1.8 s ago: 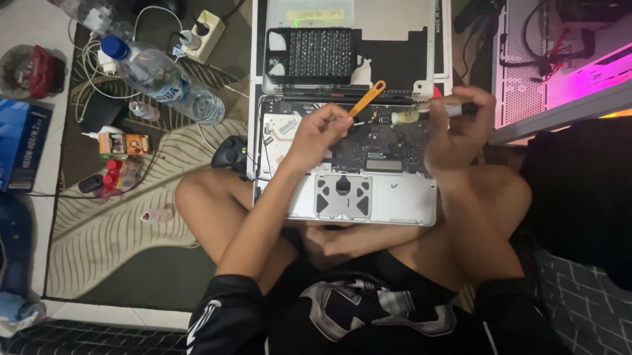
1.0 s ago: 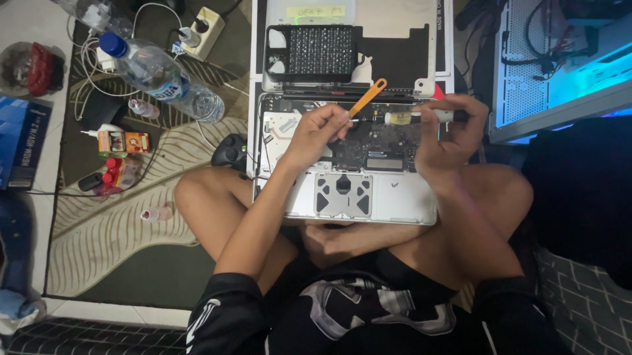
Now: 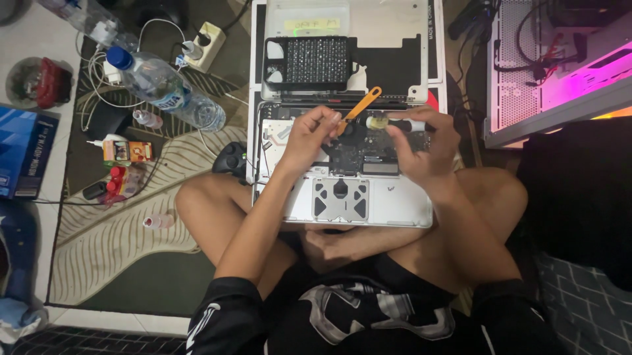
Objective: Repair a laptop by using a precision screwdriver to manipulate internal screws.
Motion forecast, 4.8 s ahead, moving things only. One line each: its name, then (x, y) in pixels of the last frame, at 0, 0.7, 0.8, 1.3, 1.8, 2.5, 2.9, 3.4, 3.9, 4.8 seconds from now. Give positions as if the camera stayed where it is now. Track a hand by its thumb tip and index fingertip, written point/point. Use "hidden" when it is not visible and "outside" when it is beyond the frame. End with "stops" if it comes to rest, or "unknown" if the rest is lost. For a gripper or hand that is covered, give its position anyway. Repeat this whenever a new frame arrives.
right hand: (394, 127)/(418, 118) (384, 124)/(410, 115) (384, 122)/(410, 115) (379, 125)/(402, 115) (376, 125)/(408, 114) (381, 124)/(410, 110) (380, 126)/(408, 112) (377, 126)/(407, 110) (383, 124)/(413, 108) (389, 119)/(421, 103)

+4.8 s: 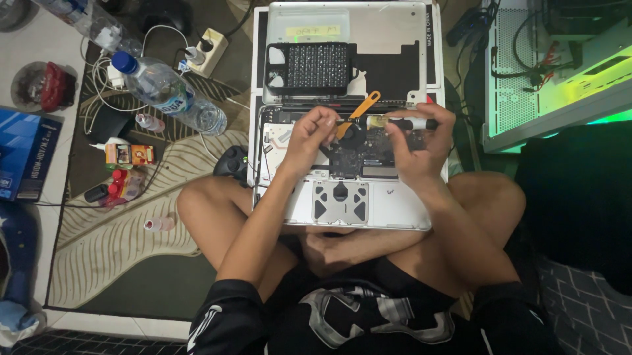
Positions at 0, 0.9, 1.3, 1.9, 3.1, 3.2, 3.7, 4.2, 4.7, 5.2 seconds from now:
left hand: (332, 119)/(338, 123) (333, 119)/(337, 124) (336, 123)/(338, 128) (340, 126)/(342, 131) stops
right hand: (388, 123)/(419, 107) (388, 122)/(420, 106) (393, 120)/(424, 101) (390, 120)/(421, 101) (392, 121)/(425, 99) (391, 120)/(427, 98) (393, 119)/(424, 96) (394, 117)/(429, 93) (390, 124)/(424, 99) (391, 121)/(425, 97)

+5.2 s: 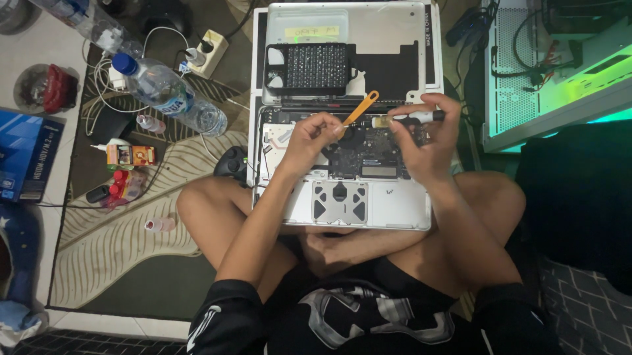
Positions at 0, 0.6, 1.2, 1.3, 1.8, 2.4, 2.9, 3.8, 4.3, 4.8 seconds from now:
precision screwdriver: (402, 119) (402, 118) (402, 118) (402, 118) (401, 119) (405, 117) (426, 110) (386, 135) (380, 137) (376, 138)
left hand: (343, 127)/(344, 128) (342, 124)/(343, 121) (342, 125)/(342, 121) (343, 125)/(343, 122) (339, 124)/(342, 124) (339, 123)/(341, 114) (341, 124)/(345, 118) (355, 148)/(364, 151) (355, 150)/(362, 152) (358, 159)/(360, 157)
right hand: (390, 121)/(424, 97) (388, 121)/(423, 97) (390, 119)/(426, 96) (390, 119)/(425, 95) (391, 119)/(425, 96) (393, 116)/(437, 93) (414, 108)/(475, 91) (375, 147)/(398, 117) (376, 146)/(390, 120) (368, 149)/(382, 124)

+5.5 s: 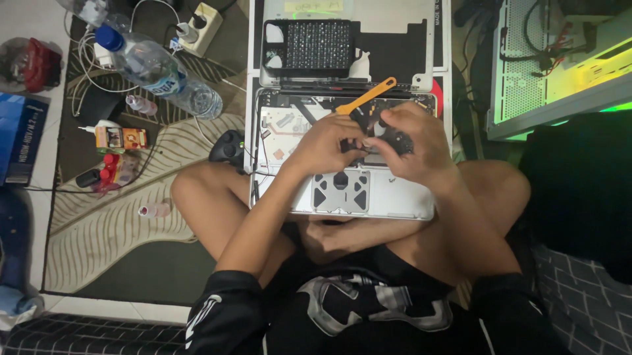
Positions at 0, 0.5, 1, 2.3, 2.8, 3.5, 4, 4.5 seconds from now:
right hand: (372, 138)/(382, 115) (369, 146)/(380, 122) (371, 147)/(379, 130) (371, 151)/(382, 131) (374, 144)/(388, 131) (368, 146)/(376, 124) (372, 143)/(386, 127) (373, 144)/(383, 128)

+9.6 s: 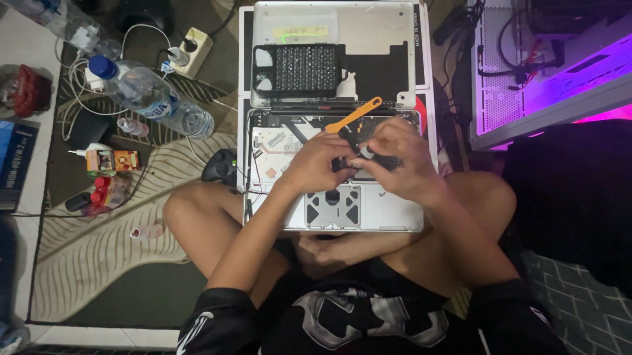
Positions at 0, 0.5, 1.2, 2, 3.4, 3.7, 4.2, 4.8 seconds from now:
right hand: (357, 160)/(370, 146) (356, 157)/(367, 134) (359, 158)/(372, 145) (350, 168)/(362, 160) (354, 162)/(365, 154) (352, 161)/(364, 154) (351, 158)/(367, 153) (350, 155)/(367, 138)

